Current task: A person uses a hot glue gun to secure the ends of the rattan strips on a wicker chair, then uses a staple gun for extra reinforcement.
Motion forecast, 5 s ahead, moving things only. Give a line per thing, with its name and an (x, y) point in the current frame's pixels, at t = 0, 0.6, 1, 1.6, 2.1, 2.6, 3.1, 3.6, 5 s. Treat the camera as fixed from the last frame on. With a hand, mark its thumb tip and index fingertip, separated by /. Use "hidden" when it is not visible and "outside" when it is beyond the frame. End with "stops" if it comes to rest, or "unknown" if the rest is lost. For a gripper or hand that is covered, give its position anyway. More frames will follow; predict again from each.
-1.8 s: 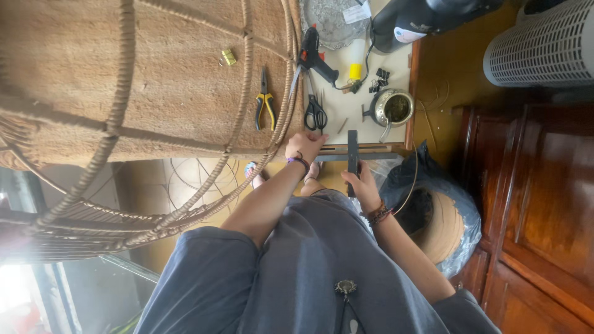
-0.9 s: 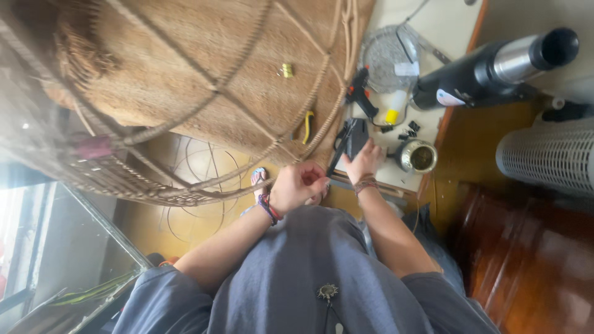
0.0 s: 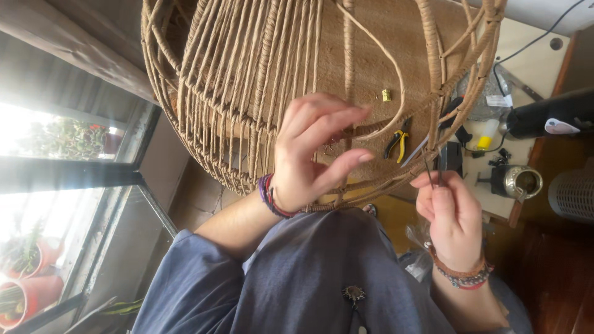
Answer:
black tweezers: (429, 175) (408, 170) (407, 167) (412, 161) (408, 156) (406, 152) (404, 148) (403, 147) (403, 143)
left hand: (371, 155)/(366, 112) (381, 146)/(381, 130) (382, 144)/(383, 128) (389, 142)/(387, 135) (387, 136)/(382, 136) (387, 134)/(381, 136) (384, 135)/(383, 130) (382, 133)/(380, 129) (384, 130)/(384, 123)
right hand: (439, 184)/(418, 187) (422, 184)/(427, 171) (423, 182)/(429, 167) (434, 172)/(432, 166) (430, 177)/(429, 162) (434, 175)/(420, 158) (433, 174)/(415, 156) (423, 167)/(416, 153) (421, 164)/(415, 150)

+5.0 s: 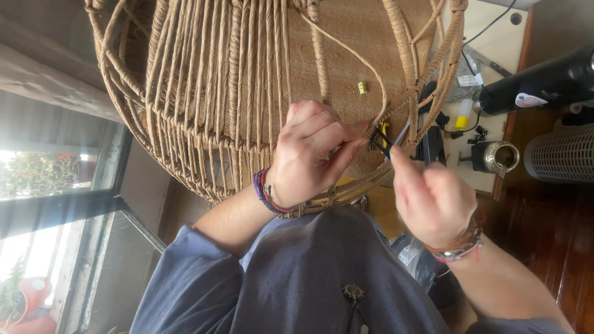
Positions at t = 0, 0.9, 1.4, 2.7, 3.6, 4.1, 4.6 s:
black tweezers: (385, 146) (408, 158) (409, 165) (389, 166) (407, 173) (399, 168) (403, 168)
left hand: (366, 139)/(364, 132) (373, 144)/(371, 125) (368, 137)/(369, 126) (350, 149)/(357, 133) (353, 146)/(359, 146) (352, 145)/(359, 141) (352, 141)/(359, 139)
right hand: (406, 164)/(399, 152) (404, 162)/(407, 145) (425, 178)/(427, 171) (399, 169)/(403, 167) (403, 169)/(402, 156) (397, 171)/(398, 155) (396, 169)/(397, 152)

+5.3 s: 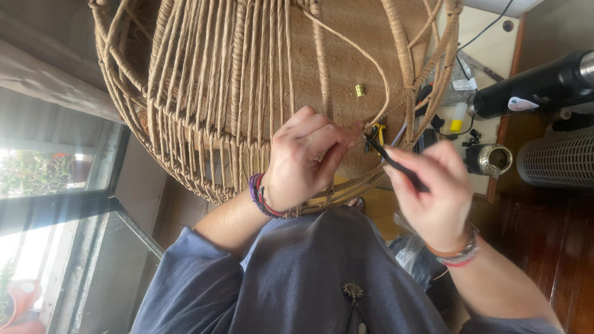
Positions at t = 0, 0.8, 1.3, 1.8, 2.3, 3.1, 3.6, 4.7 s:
black tweezers: (396, 164) (381, 146) (379, 142) (379, 142) (379, 147) (385, 161) (421, 194) (417, 154)
left hand: (350, 135)/(357, 137) (351, 135)/(355, 138) (354, 133)/(355, 137) (353, 135)/(353, 137) (354, 136)/(354, 136) (362, 138)/(359, 139) (350, 146)/(361, 137) (418, 163)/(414, 155)
right hand: (393, 163)/(393, 147) (398, 160)/(391, 151) (395, 156)/(390, 148) (398, 157)/(385, 150) (394, 161)/(386, 148) (397, 175)/(392, 166) (417, 191)/(421, 178) (424, 170)/(448, 155)

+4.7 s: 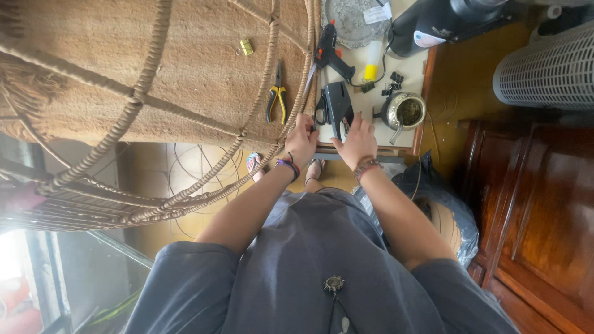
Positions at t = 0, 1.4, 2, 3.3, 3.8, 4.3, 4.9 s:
dark gray metal staple gun: (338, 106) (214, 190) (132, 217) (191, 200) (205, 200) (175, 216) (176, 221)
left hand: (316, 133)/(311, 125) outside outside outside outside outside outside
right hand: (330, 138)/(358, 115) (189, 213)/(187, 182) (75, 253)/(110, 203) (147, 225)/(162, 179) (167, 226)/(183, 178) (126, 243)/(153, 201) (130, 251)/(147, 205)

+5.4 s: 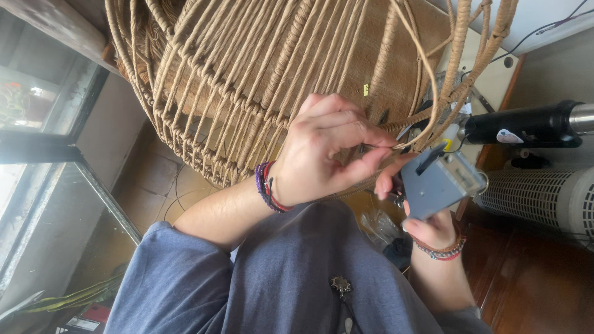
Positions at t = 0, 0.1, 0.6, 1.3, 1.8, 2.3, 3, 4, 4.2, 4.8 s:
dark gray metal staple gun: (438, 182) (436, 185) (373, 228) (373, 219) (428, 189) (426, 180) (409, 177) stops
right hand: (404, 219)/(392, 178) (474, 227)/(403, 171) (408, 158)/(406, 148) (416, 155)/(393, 158) (455, 235)/(397, 191) (406, 185)/(417, 154) (406, 175)/(414, 156) (396, 157)/(406, 151) (397, 159)/(413, 151) (399, 170)/(414, 151)

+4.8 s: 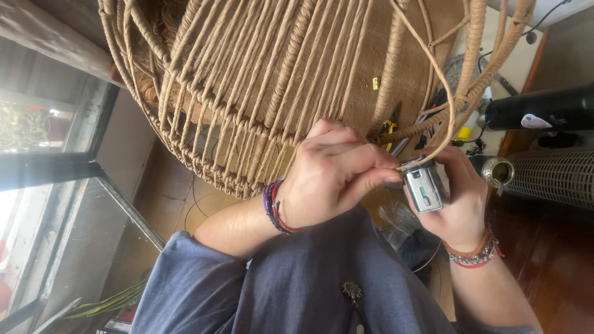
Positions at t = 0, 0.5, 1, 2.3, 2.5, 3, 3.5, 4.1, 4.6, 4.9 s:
dark gray metal staple gun: (424, 186) (434, 192) (462, 191) (457, 207) (456, 210) (474, 217) (405, 219) (405, 217) (455, 220) (437, 220)
loose tan rattan strip: (445, 85) (441, 89) (437, 94) (430, 89) (433, 91) (434, 83) (412, 82) (409, 78) (426, 89) (426, 89)
left hand: (395, 178)/(390, 168) (393, 177)/(403, 162) (393, 175)/(400, 167) (398, 181)/(395, 177) (398, 178)/(397, 171) (406, 175)/(402, 168) (387, 189)/(368, 191) (386, 177)/(387, 178) (399, 218)/(392, 200) (445, 212)/(453, 181)
right hand: (409, 181)/(424, 159) (413, 188)/(427, 167) (420, 207)/(408, 187) (490, 248)/(426, 193) (485, 244)/(428, 193) (536, 226)/(424, 171) (403, 166)/(381, 167) (400, 167)/(386, 163) (476, 179)/(422, 177) (454, 189)/(427, 182)

